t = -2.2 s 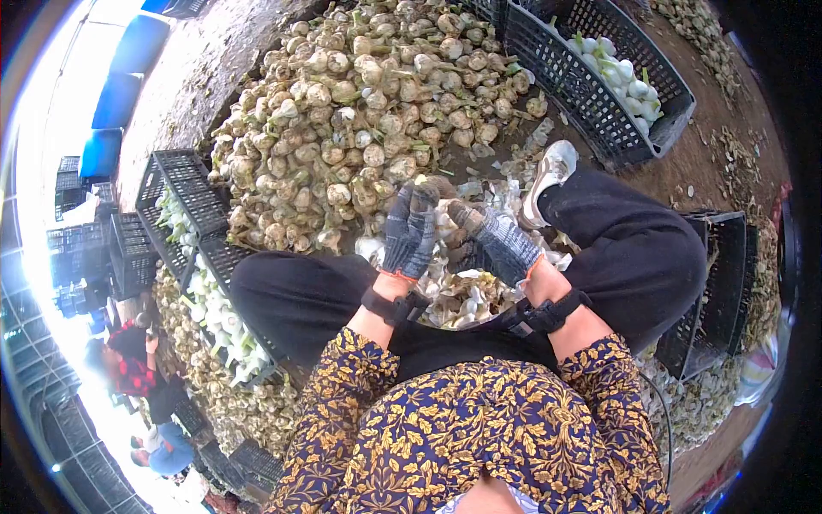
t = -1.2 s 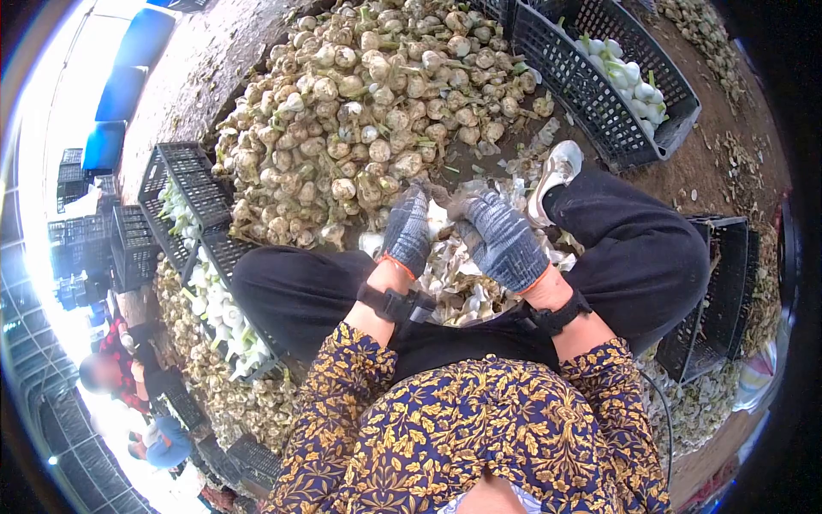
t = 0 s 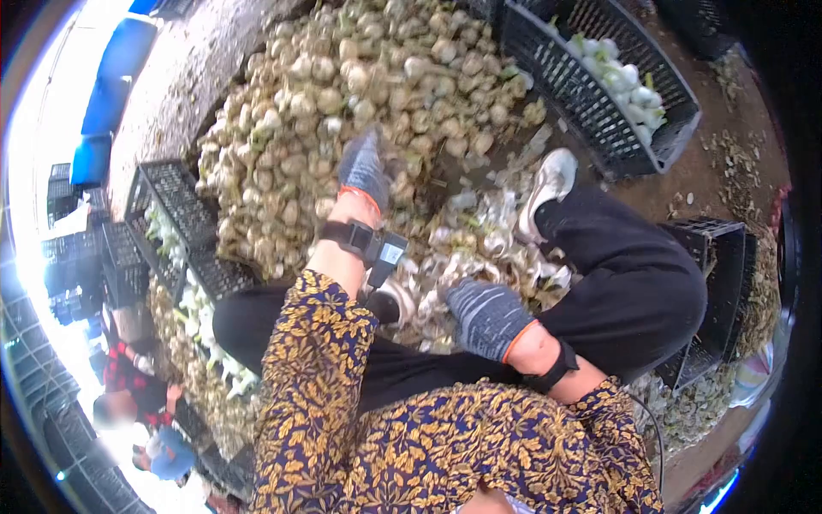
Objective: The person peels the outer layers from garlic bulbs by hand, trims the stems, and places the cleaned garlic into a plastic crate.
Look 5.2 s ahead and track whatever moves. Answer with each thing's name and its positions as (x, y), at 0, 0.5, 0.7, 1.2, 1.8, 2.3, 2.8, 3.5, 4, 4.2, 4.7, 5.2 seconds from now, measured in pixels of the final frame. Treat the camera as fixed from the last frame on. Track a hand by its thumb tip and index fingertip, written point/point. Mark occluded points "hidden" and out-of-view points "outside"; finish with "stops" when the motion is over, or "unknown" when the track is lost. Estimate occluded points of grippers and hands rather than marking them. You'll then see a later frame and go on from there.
garlic bulb with green stem: hidden hidden hidden (421, 195) (447, 244) (440, 253) (440, 260) (447, 256) (433, 251) (423, 241) (417, 258) (429, 263)
left hand: (373, 127)/(382, 132) (404, 257)/(406, 234) (410, 251)/(412, 241) (417, 202)/(410, 199) (403, 228)/(422, 224) (420, 249)/(419, 224) (426, 249)/(427, 226) (430, 253)/(439, 243) (430, 239)/(435, 232) (399, 229)/(418, 220) (390, 237)/(404, 229) (410, 243)/(429, 233)
right hand: (459, 319)/(449, 297) (441, 309)/(441, 285) (437, 310)/(441, 288) (445, 268)/(452, 252) (473, 235)/(474, 234) (454, 262)/(466, 235) (461, 265)/(463, 251) (470, 247)/(468, 238) (468, 256)/(468, 246) (487, 221)/(484, 214) (448, 257)/(452, 245) (446, 275)/(445, 254)

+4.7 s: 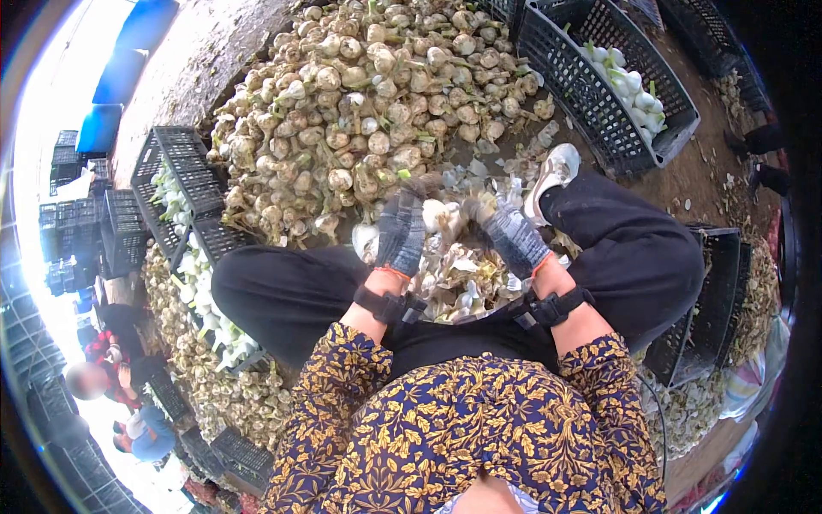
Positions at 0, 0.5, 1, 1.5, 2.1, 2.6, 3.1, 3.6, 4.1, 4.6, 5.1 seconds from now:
garlic bulb with green stem: (435, 215) (445, 222) (443, 219) (452, 218) (428, 211) (447, 217) (449, 215) (448, 212) (446, 214) stops
left hand: (415, 185)/(425, 185) (431, 197)/(448, 192) (427, 194)/(440, 190) (437, 190)/(447, 191) (407, 181)/(419, 176) (434, 186)/(439, 181) (435, 197)/(431, 183) (427, 186)/(431, 187) (419, 187)/(431, 185) (423, 188)/(422, 191) (420, 187)/(436, 190)
right hand: (464, 216)/(467, 209) (460, 236)/(459, 220) (460, 223)/(470, 212) (471, 220)/(487, 208) (468, 214)/(469, 204) (462, 218)/(454, 218) (462, 206)/(461, 210) (465, 219)/(462, 211) (462, 209)/(450, 215) (464, 233)/(459, 213) (469, 220)/(466, 199)

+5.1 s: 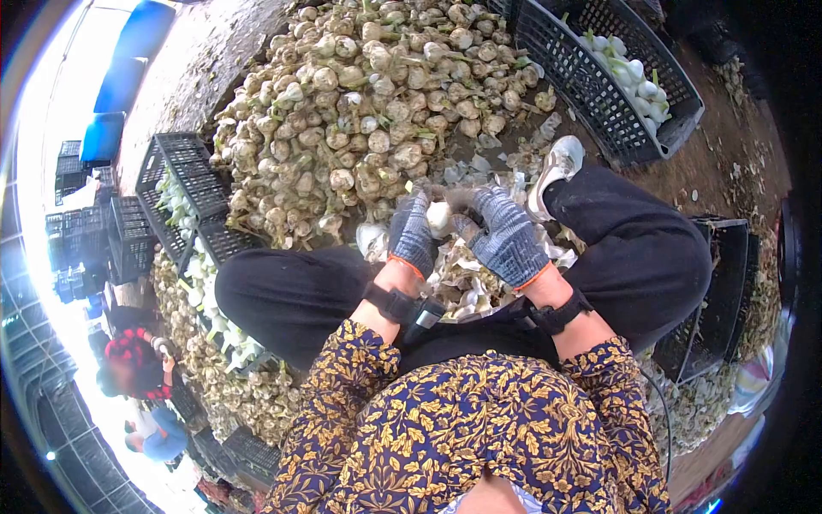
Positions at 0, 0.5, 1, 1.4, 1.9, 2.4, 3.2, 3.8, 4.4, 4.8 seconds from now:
garlic bulb with green stem: (439, 217) (440, 187) outside hidden hidden hidden hidden hidden hidden hidden
heap of garlic peels: (467, 279) (467, 279) (467, 279) (467, 279) (482, 212) (476, 247) (470, 276) (471, 268) (464, 276) (451, 270)
left hand: (418, 187)/(434, 189) (410, 183)/(432, 187) outside (448, 199)/(425, 188) (494, 247)/(485, 225) (505, 272)/(506, 248) (421, 236)/(413, 239) (411, 223)/(403, 225) (436, 232)/(430, 224) (427, 209)/(407, 219)
right hand: (467, 220)/(463, 199) (492, 202)/(485, 201) (509, 193)/(502, 183) (541, 123)/(530, 124) (719, 86)/(704, 71) (582, 261)/(585, 247) (530, 147)/(530, 145) (520, 146)/(527, 144) (499, 184)/(506, 180) (504, 187)/(511, 182)

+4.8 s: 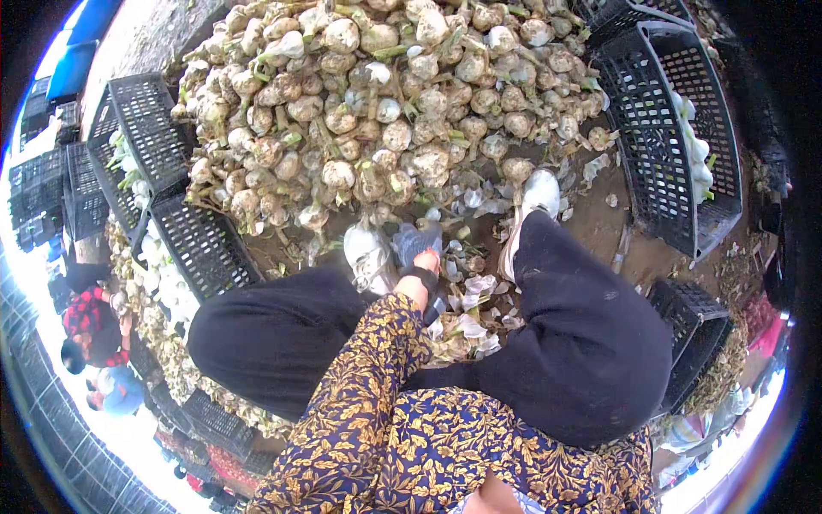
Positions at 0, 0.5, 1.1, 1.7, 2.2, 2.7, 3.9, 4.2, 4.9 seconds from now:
garlic bulb with pale stem: hidden (415, 189) (352, 235) (417, 218) (443, 217) (432, 219) (457, 211) (437, 212) (391, 195)
left hand: (436, 224)/(408, 227) (432, 175)/(422, 170) (320, 238)/(318, 191) (394, 213)/(399, 172) (421, 205)/(427, 164) (398, 175)/(438, 176) (448, 207)/(459, 190) (431, 188)/(438, 185) (352, 173)/(390, 165)
right hand: (519, 206)/(527, 201) (637, 199)/(633, 181) (353, 251)/(389, 205) (435, 229)/(437, 199) (462, 208)/(459, 203) (468, 223)/(474, 196) (505, 191)/(483, 190) (488, 207)/(481, 189) (527, 175)/(519, 164)

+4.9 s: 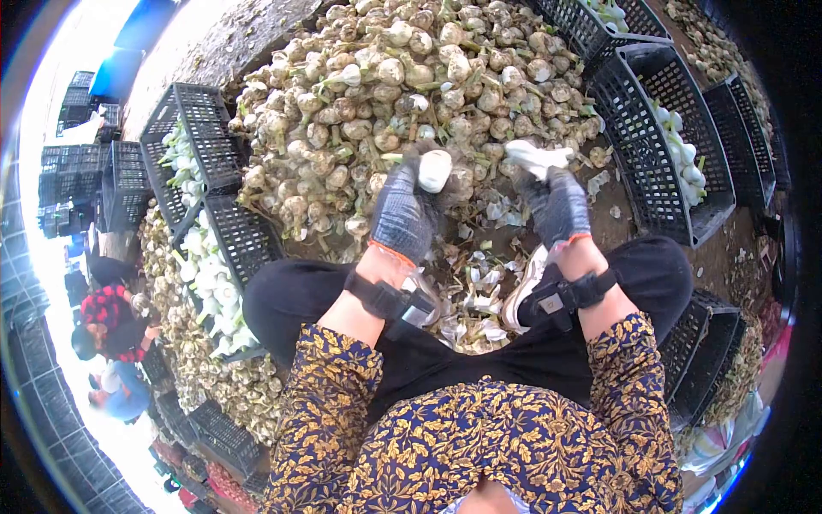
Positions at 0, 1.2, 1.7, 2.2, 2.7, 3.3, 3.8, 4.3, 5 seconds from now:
garlic bulb with pale stem: (434, 170) (456, 207) (438, 184) (351, 201) hidden hidden hidden hidden hidden
garlic bulb with short stem: hidden hidden hidden hidden hidden (405, 157) (443, 218) (449, 219) (444, 226)
left hand: (408, 152)/(433, 150) (444, 182)/(446, 173) (421, 163)/(436, 164) (332, 183)/(352, 186) (309, 139)/(306, 141) (401, 137)/(382, 134) (433, 209)/(434, 201) (429, 226)/(433, 197) (429, 201)/(450, 209)
right hand: (533, 174)/(527, 168) (479, 201)/(482, 192) (501, 175)/(503, 162) (461, 275)/(456, 258) (460, 275)/(458, 255) (450, 229)/(461, 215) (447, 229)/(459, 215) (463, 213)/(465, 211) (472, 213)/(472, 202)

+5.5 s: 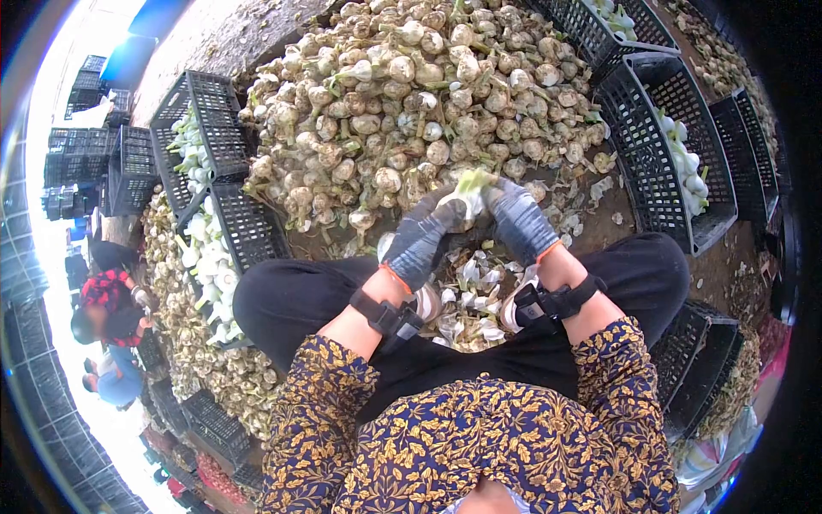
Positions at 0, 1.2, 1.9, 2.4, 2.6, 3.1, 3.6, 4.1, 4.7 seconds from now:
garlic bulb with short stem: (460, 206) (414, 201) (442, 224) (442, 219) (428, 214) (441, 216) stops
left hand: (450, 199)/(459, 190) (380, 174)/(403, 175) (432, 199)/(435, 194) (422, 186)/(436, 189) (404, 179)/(429, 185) (428, 214)/(424, 190) (423, 209)/(421, 184) (430, 214)/(430, 190) (429, 193)/(430, 186)
right hand: (484, 190)/(477, 188) (454, 252)/(461, 239) (455, 226)/(459, 224) (477, 197)/(471, 189) (458, 220)/(466, 212) (449, 209)/(454, 213) (455, 216)/(455, 210) (451, 207)/(447, 216) (457, 217)/(459, 213)

